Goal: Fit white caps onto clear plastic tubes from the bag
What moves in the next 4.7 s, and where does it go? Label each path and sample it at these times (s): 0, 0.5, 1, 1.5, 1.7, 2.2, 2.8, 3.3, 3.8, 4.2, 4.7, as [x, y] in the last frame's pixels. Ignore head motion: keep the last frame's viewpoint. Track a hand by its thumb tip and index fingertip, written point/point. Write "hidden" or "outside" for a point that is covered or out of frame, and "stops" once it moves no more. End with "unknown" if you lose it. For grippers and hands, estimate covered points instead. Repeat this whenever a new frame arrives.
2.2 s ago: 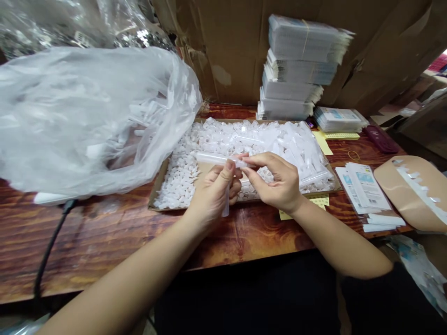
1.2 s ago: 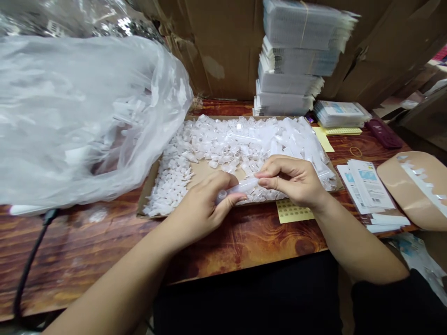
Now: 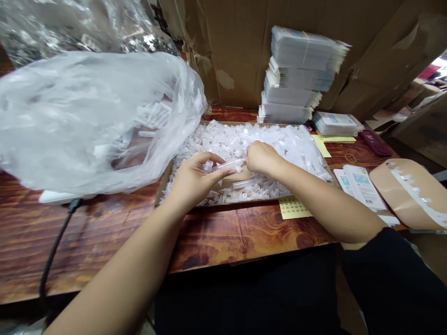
clear plastic tube: [229, 166] [230, 167] [238, 170] [239, 171] [242, 170] [242, 176] [296, 127] hidden hidden hidden hidden
clear plastic tube: [208, 167] [207, 167] [213, 170] [215, 172] [217, 171] [222, 184] [209, 171] [198, 165] [188, 159] [210, 171] [207, 172]
small white cap: hidden [260, 158] [255, 167] [254, 167] hidden hidden hidden hidden hidden hidden hidden
left hand: [234, 170]/[224, 168] [236, 171]/[226, 170] [243, 174]/[230, 173] [246, 177]/[234, 175] [249, 177]/[234, 175] [244, 181]/[236, 181] [235, 167]/[231, 154] [219, 158]/[182, 147] [217, 159]/[192, 166] [219, 171]/[207, 178] [214, 174]/[213, 175]
right hand: [247, 164]/[247, 165] [258, 163]/[259, 158] [251, 171]/[250, 166] [249, 166]/[256, 172] [249, 164]/[256, 171] [245, 171]/[253, 179] [289, 129]/[292, 134] [257, 147]/[259, 143] [224, 179]/[225, 182] [205, 165]/[218, 164] [202, 166]/[212, 168]

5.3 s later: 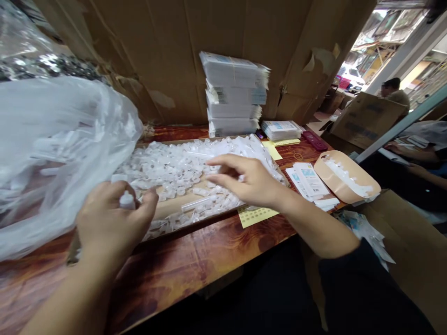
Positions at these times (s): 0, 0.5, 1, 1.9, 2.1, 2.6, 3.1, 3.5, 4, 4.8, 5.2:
clear plastic tube: [126, 200] [114, 214] [119, 207] [143, 199] [147, 197] [155, 205] [163, 210] [165, 211] [166, 211] [236, 142] hidden
clear plastic tube: hidden [252, 207] [257, 146] [228, 148] [228, 148] [228, 148] [228, 148] [228, 148] [228, 148] hidden hidden
left hand: [155, 189]/[134, 204] [139, 174]/[110, 200] [144, 188]/[130, 189] unknown
right hand: [203, 180]/[200, 174] [262, 203]/[260, 210] [258, 158]/[262, 158] [184, 181]/[183, 184] [164, 174]/[171, 168] [162, 204]/[156, 203] [160, 205]/[180, 210] [164, 213]/[174, 212] [163, 217]/[174, 217] [230, 144]/[242, 142] [173, 180]/[175, 176]

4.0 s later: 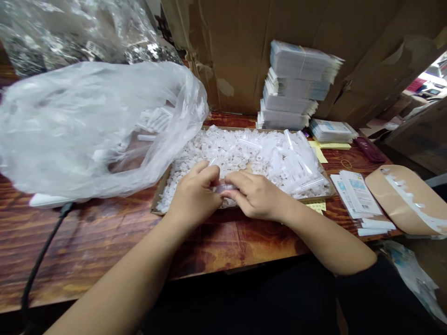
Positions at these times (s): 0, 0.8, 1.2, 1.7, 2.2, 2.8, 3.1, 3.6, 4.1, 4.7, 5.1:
clear plastic tube: [223, 187] [286, 136] hidden hidden hidden hidden hidden hidden hidden hidden hidden
clear plastic tube: hidden hidden [158, 140] [159, 149] [181, 149] [220, 176] [228, 184] [204, 162] [202, 164] [233, 178] [237, 182]
small white cap: hidden hidden hidden hidden hidden [232, 174] [242, 183] hidden hidden hidden hidden
left hand: [221, 187]/[209, 190] [198, 150]/[201, 139] [174, 135]/[135, 111] [184, 145]/[155, 148] [198, 150]/[189, 148] [233, 181]/[221, 177] [240, 189]/[226, 185] [222, 165]/[209, 164] [218, 164]/[204, 165] [231, 181]/[217, 180] [235, 183]/[219, 182]
right hand: [223, 192]/[230, 194] [281, 137]/[291, 137] [228, 161]/[229, 157] [198, 183]/[197, 187] [221, 161]/[217, 164] [243, 170]/[238, 181] [245, 182]/[248, 189] [242, 175]/[244, 177] [245, 164]/[237, 161] [240, 183]/[240, 179] [242, 179]/[246, 186]

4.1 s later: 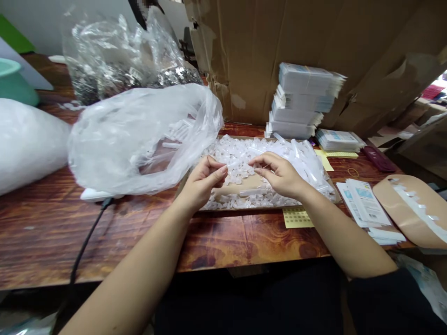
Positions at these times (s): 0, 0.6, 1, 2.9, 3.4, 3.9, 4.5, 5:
clear plastic tube: [218, 169] [244, 182] [247, 185] hidden hidden hidden hidden hidden
clear plastic tube: hidden hidden hidden hidden hidden [182, 122] [233, 160] [253, 177]
clear plastic tube: hidden hidden hidden hidden hidden [175, 122] [216, 164] [230, 183]
left hand: [231, 170]/[219, 171] [242, 185]/[230, 183] [245, 186]/[231, 185] [188, 149]/[176, 143] unknown
right hand: [254, 170]/[247, 167] [249, 186]/[250, 183] [251, 183]/[255, 190] [218, 203]/[208, 203] [217, 193]/[215, 196] [226, 189]/[225, 191] [254, 179]/[253, 182] [264, 185]/[265, 184]

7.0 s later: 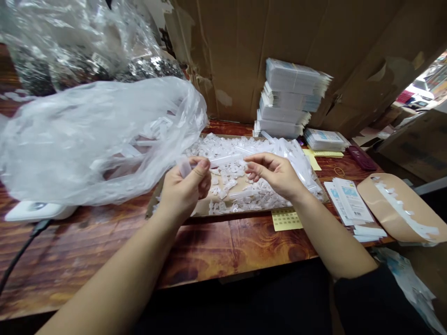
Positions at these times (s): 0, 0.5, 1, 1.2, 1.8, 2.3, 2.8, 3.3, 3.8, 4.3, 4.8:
clear plastic tube: [225, 160] [222, 168] [234, 172] [235, 172] [242, 175] [238, 177] [235, 186] hidden hidden hidden hidden
clear plastic tube: [184, 167] [192, 172] [195, 170] [196, 172] [201, 172] [202, 173] [198, 182] [185, 165] [163, 163] [163, 165] [175, 172]
left hand: [219, 162]/[210, 170] [224, 174]/[218, 167] [225, 173]/[223, 169] [231, 175]/[226, 171] [237, 175]/[228, 175] [236, 176]/[227, 178] [231, 188]/[227, 184] [215, 157]/[213, 160] [169, 131]/[196, 150] [154, 125]/[195, 158] [171, 139]/[183, 161]
right hand: [243, 168]/[242, 169] [252, 180]/[248, 183] [251, 176]/[252, 174] [254, 172]/[251, 163] [252, 177]/[255, 158] [245, 183]/[248, 180] [245, 178]/[253, 192] [295, 146]/[300, 149] [245, 169]/[249, 172] [220, 191]/[214, 196] [196, 183]/[193, 187]

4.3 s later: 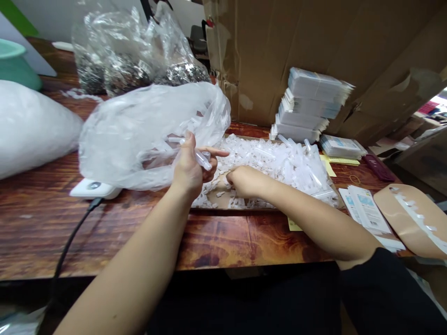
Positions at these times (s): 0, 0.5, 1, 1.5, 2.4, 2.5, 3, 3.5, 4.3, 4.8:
clear plastic tube: [200, 157] [206, 165] [213, 163] [215, 168] [249, 173] [255, 180] [267, 192] [266, 193] [255, 171] [235, 165]
clear plastic tube: [206, 156] [212, 163] hidden hidden hidden hidden hidden hidden hidden hidden
left hand: [198, 123]/[225, 153] [207, 136]/[214, 156] [210, 148]/[226, 156] [209, 158]/[224, 163] [247, 174]/[242, 173] [253, 184]/[248, 189] [263, 196]/[256, 195] [257, 194]/[260, 193] [247, 176]/[257, 168] [243, 167]/[246, 162]
right hand: [240, 187]/[235, 191] [227, 175]/[224, 178] [225, 171]/[214, 172] [227, 176]/[224, 184] [261, 174]/[269, 180] [265, 180]/[273, 186] [275, 191]/[274, 181] [274, 191]/[279, 197] [262, 168]/[266, 184] [258, 182]/[261, 185]

